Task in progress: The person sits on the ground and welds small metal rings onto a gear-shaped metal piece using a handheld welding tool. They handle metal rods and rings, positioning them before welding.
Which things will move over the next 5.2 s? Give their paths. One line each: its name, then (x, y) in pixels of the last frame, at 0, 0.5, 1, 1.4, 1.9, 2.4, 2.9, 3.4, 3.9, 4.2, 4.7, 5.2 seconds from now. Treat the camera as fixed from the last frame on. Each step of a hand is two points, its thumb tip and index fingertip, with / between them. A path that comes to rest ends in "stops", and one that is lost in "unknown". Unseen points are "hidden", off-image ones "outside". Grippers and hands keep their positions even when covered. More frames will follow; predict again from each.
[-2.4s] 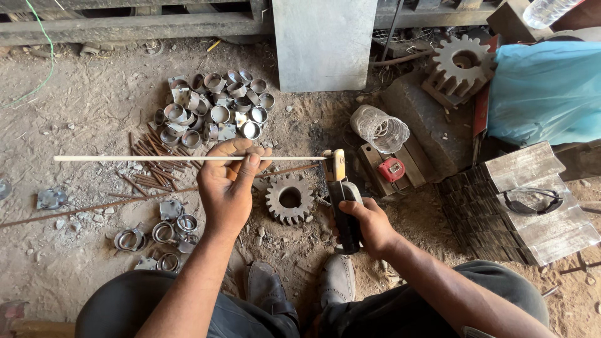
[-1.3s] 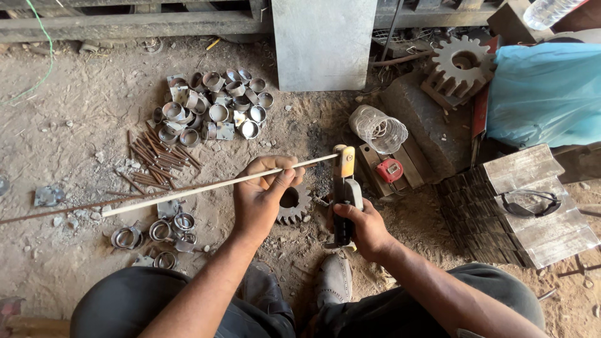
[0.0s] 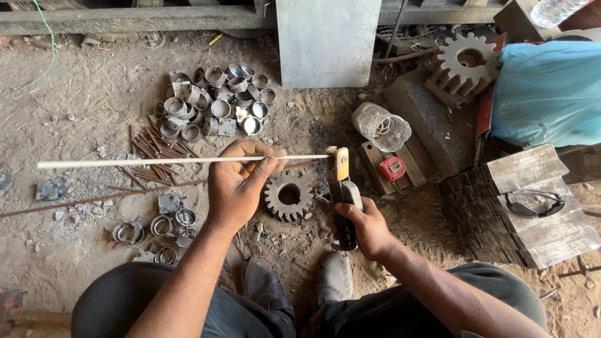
welding electrode rod: (183, 161) (194, 159) (216, 169) (243, 151) (237, 175) (241, 178) (230, 168) (215, 168) (220, 178) (226, 186) (191, 191) (187, 197)
yellow and black electrode holder: (344, 197) (343, 195) (345, 191) (348, 190) (351, 197) (351, 197) (347, 197) (346, 198) (346, 196) (347, 192) (335, 208) (337, 211)
left hand: (272, 157)/(271, 155) (273, 156)/(272, 153) (279, 158)/(278, 154) (305, 182)/(301, 182) (300, 187)/(299, 180) (301, 188)/(300, 182) (288, 186)/(290, 178) (282, 186)/(290, 177) (290, 191)/(292, 180) (294, 187)/(292, 182) (287, 183)/(285, 188) (280, 179)/(279, 179)
right hand: (338, 207)/(333, 211) (337, 207)/(332, 205) (340, 206)/(333, 200) (334, 207)/(337, 193) (344, 209)/(356, 175) (342, 210)/(354, 177) (342, 212)/(353, 180) (342, 212)/(353, 181) (340, 214)/(354, 179) (342, 215)/(352, 181) (335, 233)/(331, 218) (336, 230)/(326, 224)

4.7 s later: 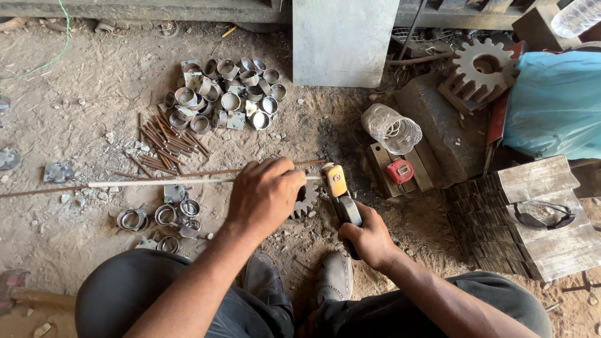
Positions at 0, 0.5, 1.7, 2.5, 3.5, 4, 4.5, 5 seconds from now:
welding electrode rod: (205, 181) (201, 187) (225, 196) (269, 149) (344, 172) (326, 170) stops
yellow and black electrode holder: (344, 207) (346, 209) (345, 205) (358, 204) (373, 226) (369, 242) stops
left hand: (299, 179)/(295, 183) (292, 175)/(291, 174) (296, 177)/(303, 170) (261, 150)/(253, 153) (230, 137)/(232, 126) (142, 130)/(145, 119) (248, 199)/(253, 193) (239, 139)/(250, 128)
right hand: (343, 231)/(339, 216) (344, 228)/(334, 222) (336, 229)/(333, 214) (351, 213)/(347, 212) (375, 203)/(375, 218) (352, 182)/(359, 166) (338, 192)/(344, 172) (343, 187)/(349, 170)

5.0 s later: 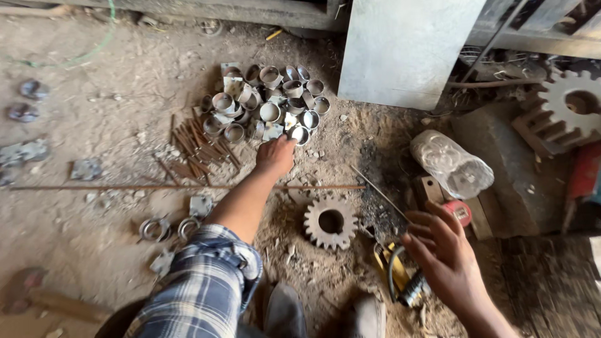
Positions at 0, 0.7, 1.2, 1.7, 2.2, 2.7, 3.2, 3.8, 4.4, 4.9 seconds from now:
metal ring with plate: (299, 135) (312, 170) (313, 224) (316, 223) (317, 223) (316, 221) (340, 224) (353, 243) (344, 254) (329, 250)
left hand: (284, 155)/(296, 144) (309, 171)/(307, 170) (312, 236)/(311, 236) (313, 233)/(311, 231) (313, 234)/(312, 230) (310, 227)/(310, 228) (347, 218)/(346, 220) (344, 233)/(343, 230) (297, 229)/(293, 220) (318, 243)/(311, 250)
right hand: (407, 235)/(412, 213) (366, 232)/(372, 207) (373, 232)/(382, 202) (370, 233)/(378, 202) (370, 234)/(378, 205) (369, 236)/(375, 205) (355, 240)/(363, 204) (360, 247)/(359, 237) (346, 260)/(348, 251) (330, 270)/(326, 244)

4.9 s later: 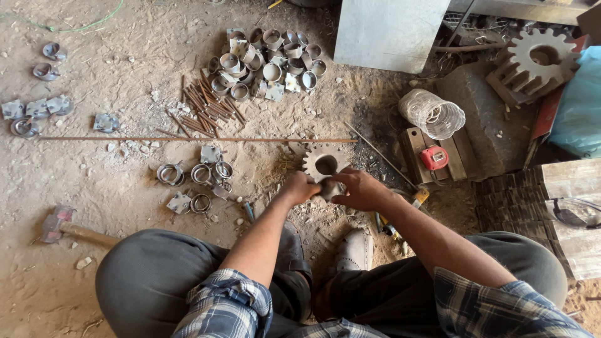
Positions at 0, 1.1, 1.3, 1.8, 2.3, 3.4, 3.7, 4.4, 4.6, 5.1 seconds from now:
metal ring with plate: (329, 190) (317, 172) stops
left hand: (318, 188)/(312, 195) (311, 170)/(299, 181) (310, 170)/(299, 181) (309, 170)/(299, 176) (309, 171)/(299, 176) (311, 170)/(298, 170) (310, 171)/(300, 176) stops
right hand: (330, 201)/(326, 181) (301, 248)/(324, 203) (301, 247)/(322, 203) (304, 243)/(313, 201) (304, 241)/(312, 198) (305, 241)/(299, 194) (314, 237)/(301, 230) (315, 237)/(302, 230) (323, 238)/(318, 233) (332, 241)/(339, 231)

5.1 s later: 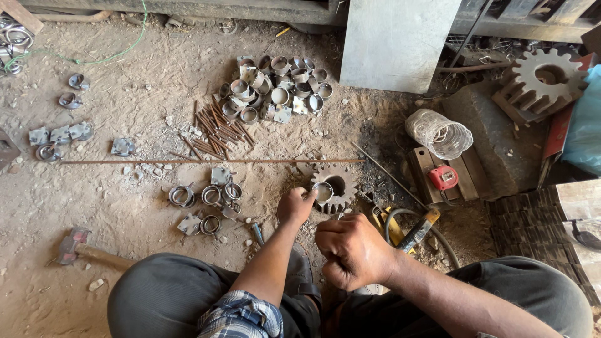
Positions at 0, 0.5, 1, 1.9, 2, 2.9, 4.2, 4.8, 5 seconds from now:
metal ring with plate: (322, 192) (323, 192) (322, 192) (322, 192) (322, 192) (320, 194) (314, 180) (307, 179) (321, 193)
left hand: (315, 191)/(307, 197) (315, 191)/(306, 194) (315, 191)/(307, 197) (316, 191)/(307, 198) (316, 191)/(307, 196) (311, 193)/(305, 192) (306, 181)/(301, 175) (303, 179)/(300, 177) (314, 190)/(310, 186)
right hand: (335, 262)/(342, 252) (325, 256)/(318, 248) (321, 255)/(313, 248) (321, 255)/(312, 247) (321, 255)/(312, 247) (322, 282)/(310, 264) stops

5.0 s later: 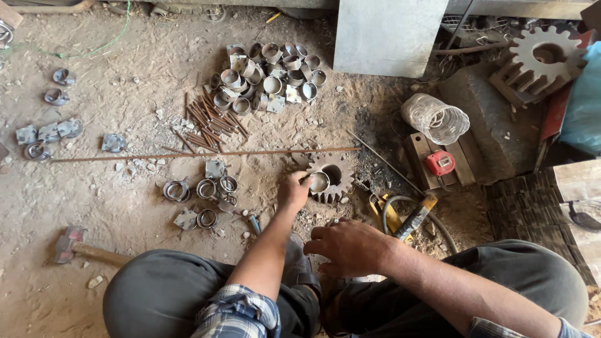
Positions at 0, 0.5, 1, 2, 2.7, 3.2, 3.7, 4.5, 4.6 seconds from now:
metal ring with plate: (318, 182) (317, 178) (320, 177) (285, 167) (313, 173) (313, 175) stops
left hand: (311, 179)/(307, 176) (306, 175)/(304, 170) (313, 177)/(309, 171) (277, 167)/(272, 169) (305, 172)/(301, 166) (307, 173)/(302, 170) (294, 163)/(292, 163) (206, 134)/(198, 140) (207, 129)/(194, 139)
right hand: (323, 272)/(308, 253) (321, 272)/(307, 252) (322, 272)/(308, 251) (322, 268)/(307, 250) (323, 269)/(307, 250) (324, 270)/(308, 248) (328, 269)/(312, 248) (340, 254)/(325, 236) (340, 252)/(331, 242)

